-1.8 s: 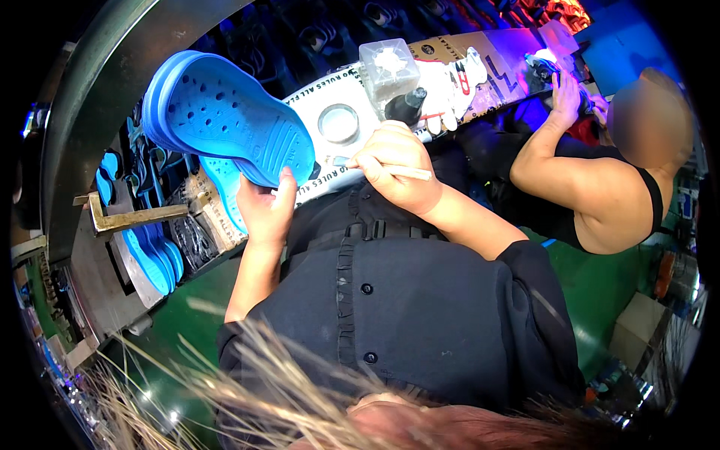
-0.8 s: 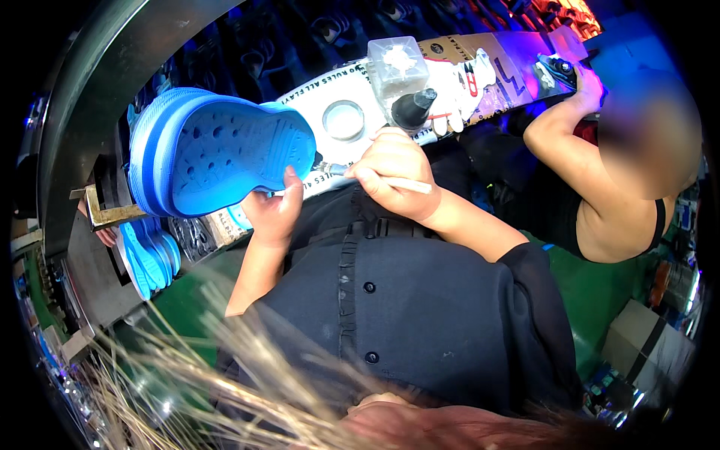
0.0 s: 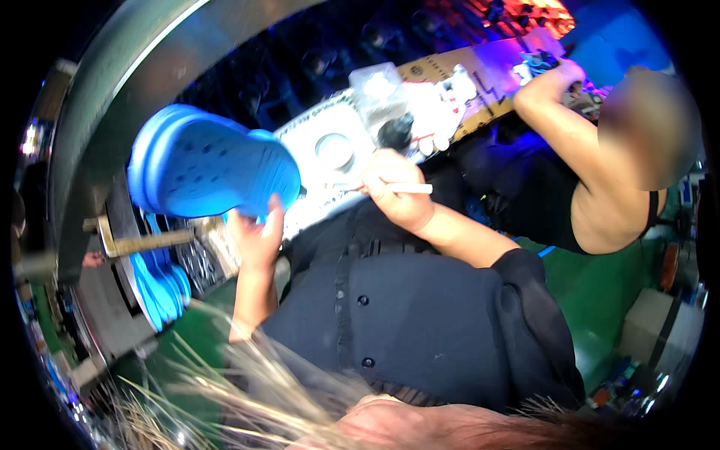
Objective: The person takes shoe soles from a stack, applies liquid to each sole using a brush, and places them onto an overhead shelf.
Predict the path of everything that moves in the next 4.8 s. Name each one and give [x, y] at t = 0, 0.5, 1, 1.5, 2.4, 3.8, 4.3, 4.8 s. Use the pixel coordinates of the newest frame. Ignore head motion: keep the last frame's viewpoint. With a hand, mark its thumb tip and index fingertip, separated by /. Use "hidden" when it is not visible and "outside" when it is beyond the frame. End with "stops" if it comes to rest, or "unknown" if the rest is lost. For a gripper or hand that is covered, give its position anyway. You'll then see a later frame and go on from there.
wooden-handled brush: [380, 188] [396, 176] [391, 172] [371, 173] [366, 175] [378, 175] stops
blue shoe sole: [216, 164] outside outside outside hidden hidden hidden hidden
blue shoe sole: hidden hidden hidden [164, 283] [217, 284] [205, 234] stops
blue shoe sole: [242, 229] [242, 229] [242, 229] [242, 229] [242, 229] [242, 229] [241, 216] [250, 212]
blue shoe sole: hidden hidden hidden hidden [214, 290] [212, 245] stops
blue shoe sole: hidden hidden hidden hidden hidden [260, 195] [266, 220] [262, 225]
blue shoe sole: hidden hidden hidden hidden [246, 284] [235, 241] stops
left hand: [275, 204]/[252, 187] [282, 4]/outside [223, 197]/[225, 182] [172, 311]/[182, 306] [248, 313]/[244, 305] [253, 250]/[261, 245] [265, 253]/[272, 253] [202, 263]/[201, 261]
right hand: [366, 177]/[364, 186] [383, 167]/[374, 176] [381, 162]/[373, 173] [360, 166]/[352, 177] [357, 161]/[353, 176] [369, 162]/[363, 176] [376, 162]/[369, 176] [371, 158]/[362, 172]

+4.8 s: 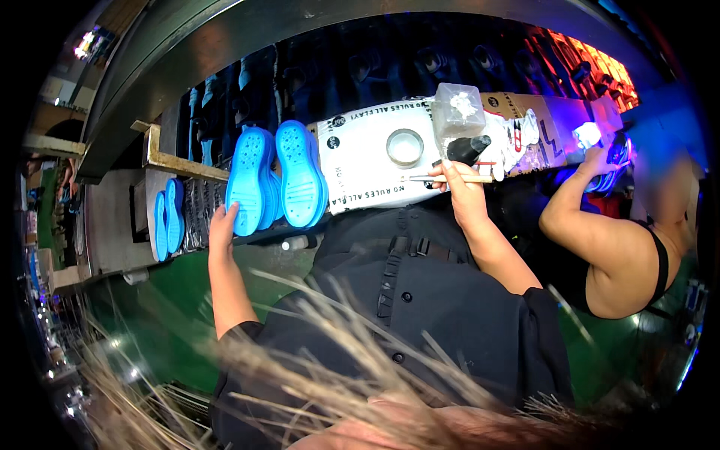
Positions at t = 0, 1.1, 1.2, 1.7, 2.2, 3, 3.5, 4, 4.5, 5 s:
wooden-handled brush: [449, 179] [424, 195] [432, 193] [419, 199] [426, 197] [436, 195] [445, 186] [469, 191] [468, 186] [438, 161]
blue shoe sole: [249, 180] [313, 114] [314, 113] [314, 114] [301, 129] [295, 119] [299, 106] [446, 37] hidden hidden
left hand: [234, 205]/[233, 203] [346, 177]/[330, 155] [346, 178]/[331, 156] [345, 179]/[333, 161] [347, 176]/[336, 160] [344, 172]/[331, 153] [343, 170]/[326, 149] [424, 94]/[419, 54] [388, 103]/[389, 88] [284, 195]/[275, 178]
right hand: [446, 163]/[432, 173] [413, 186]/[412, 190] [418, 185]/[416, 188] [407, 192]/[409, 192] [410, 192]/[410, 191] [419, 186]/[417, 186] [437, 173]/[430, 175] [462, 179]/[452, 181] [467, 174]/[456, 180] [426, 156]/[425, 155]

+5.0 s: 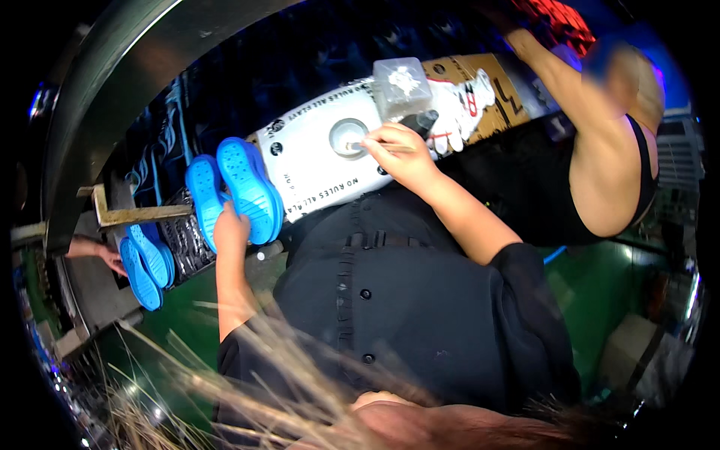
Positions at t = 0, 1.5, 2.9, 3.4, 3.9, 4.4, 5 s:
wooden-handled brush: [385, 146] [371, 175] [362, 184] [356, 186] [404, 159] [400, 159] [391, 158]
blue shoe sole: [249, 189] [228, 138] [242, 141] [253, 155] [197, 115] hidden hidden
left hand: [241, 214]/[230, 199] [277, 181]/[251, 163] [288, 188]/[269, 172] [292, 189]/[284, 174] [255, 177]/[230, 142] outside [205, 226]/[194, 217]
right hand: [371, 144]/[371, 143] [361, 165]/[357, 170] [347, 183]/[345, 182] [343, 184]/[347, 183] [395, 145]/[387, 155] [395, 148]/[385, 156] [382, 146]/[374, 157]

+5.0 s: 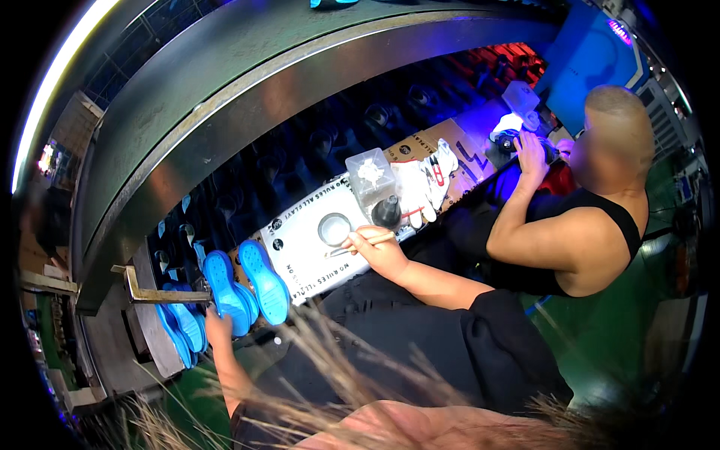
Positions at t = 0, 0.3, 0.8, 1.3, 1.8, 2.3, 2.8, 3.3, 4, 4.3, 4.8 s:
wooden-handled brush: [362, 244] [365, 244] [349, 250] [341, 267] [344, 269] [338, 275] [340, 271] [369, 249] [374, 245] [366, 246] [369, 251]
blue shoe sole: [225, 292] [228, 281] [232, 252] [242, 233] [244, 236] [241, 246] [250, 247] [220, 229] [317, 10] [317, 10] hidden
left hand: [221, 313]/[211, 305] [219, 304]/[220, 303] [266, 282]/[249, 268] [282, 279]/[261, 263] [284, 281]/[266, 268] [285, 283]/[265, 273] [286, 284]/[269, 271] [252, 281]/[235, 248] [277, 196]/[287, 183] [269, 318]/[262, 324] [273, 313]/[278, 313]
right hand: [352, 237]/[349, 246] [354, 237]/[349, 247] [339, 242]/[335, 251] [328, 266]/[330, 269] [328, 269]/[331, 269] [323, 274]/[328, 275] [326, 271]/[328, 271] [359, 242]/[357, 249] [366, 235]/[363, 243] [354, 239]/[352, 248] [358, 242]/[356, 252]

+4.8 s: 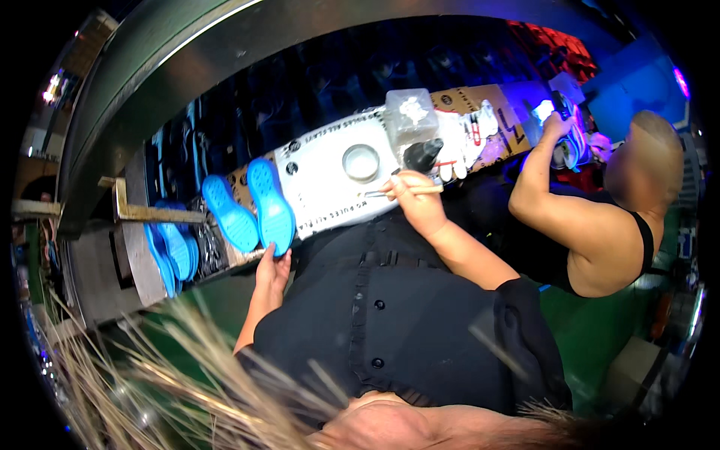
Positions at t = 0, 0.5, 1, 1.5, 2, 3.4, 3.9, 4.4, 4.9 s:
wooden-handled brush: [403, 192] [401, 188] [380, 207] [377, 211] [385, 213] [403, 202] [411, 194] [415, 186] [397, 165]
blue shoe sole: [271, 206] [233, 188] [268, 151] [271, 152] [267, 156] [251, 141] [339, 43] outside hidden
left hand: [273, 244]/[278, 244] [275, 220]/[263, 206] [307, 200]/[294, 184] [311, 207]/[301, 193] [311, 207]/[301, 194] [305, 197]/[288, 181] [319, 105]/[332, 69] [283, 129]/[283, 113] [238, 237]/[223, 227]
right hand: [393, 180]/[387, 191] [394, 174]/[384, 187] [363, 201]/[364, 205] [362, 206]/[364, 208] [365, 210]/[369, 211] [388, 192]/[385, 199] [405, 183]/[396, 192] [408, 174]/[399, 184] [386, 163]/[386, 167]

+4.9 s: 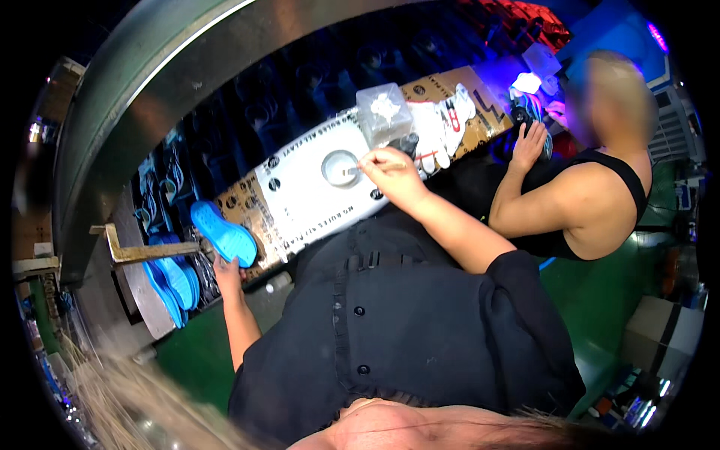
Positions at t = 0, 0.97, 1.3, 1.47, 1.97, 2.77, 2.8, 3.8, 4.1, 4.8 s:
wooden-handled brush: [374, 165] [363, 159] [379, 167] [366, 192] [354, 206] [353, 209] [353, 209] [348, 214] [373, 193] [399, 179]
blue shoe sole: [224, 234] [209, 231] [219, 198] [225, 180] [234, 181] [239, 181] [239, 180] [248, 168] [234, 164] outside
left hand: [233, 261]/[216, 254] [227, 251]/[226, 243] [268, 230]/[251, 219] [280, 221]/[260, 208] [285, 225]/[273, 214] [289, 223]/[277, 215] [288, 224]/[277, 214] [290, 226]/[278, 213] [280, 223]/[263, 209] outside
right hand: [361, 166]/[363, 169] [348, 160]/[350, 160] [372, 154]/[359, 162] [355, 182]/[347, 190] [342, 202]/[342, 206] [335, 209]/[338, 209] [335, 209]/[338, 209] [332, 212]/[335, 213] [360, 185]/[358, 193] [398, 162]/[387, 177]

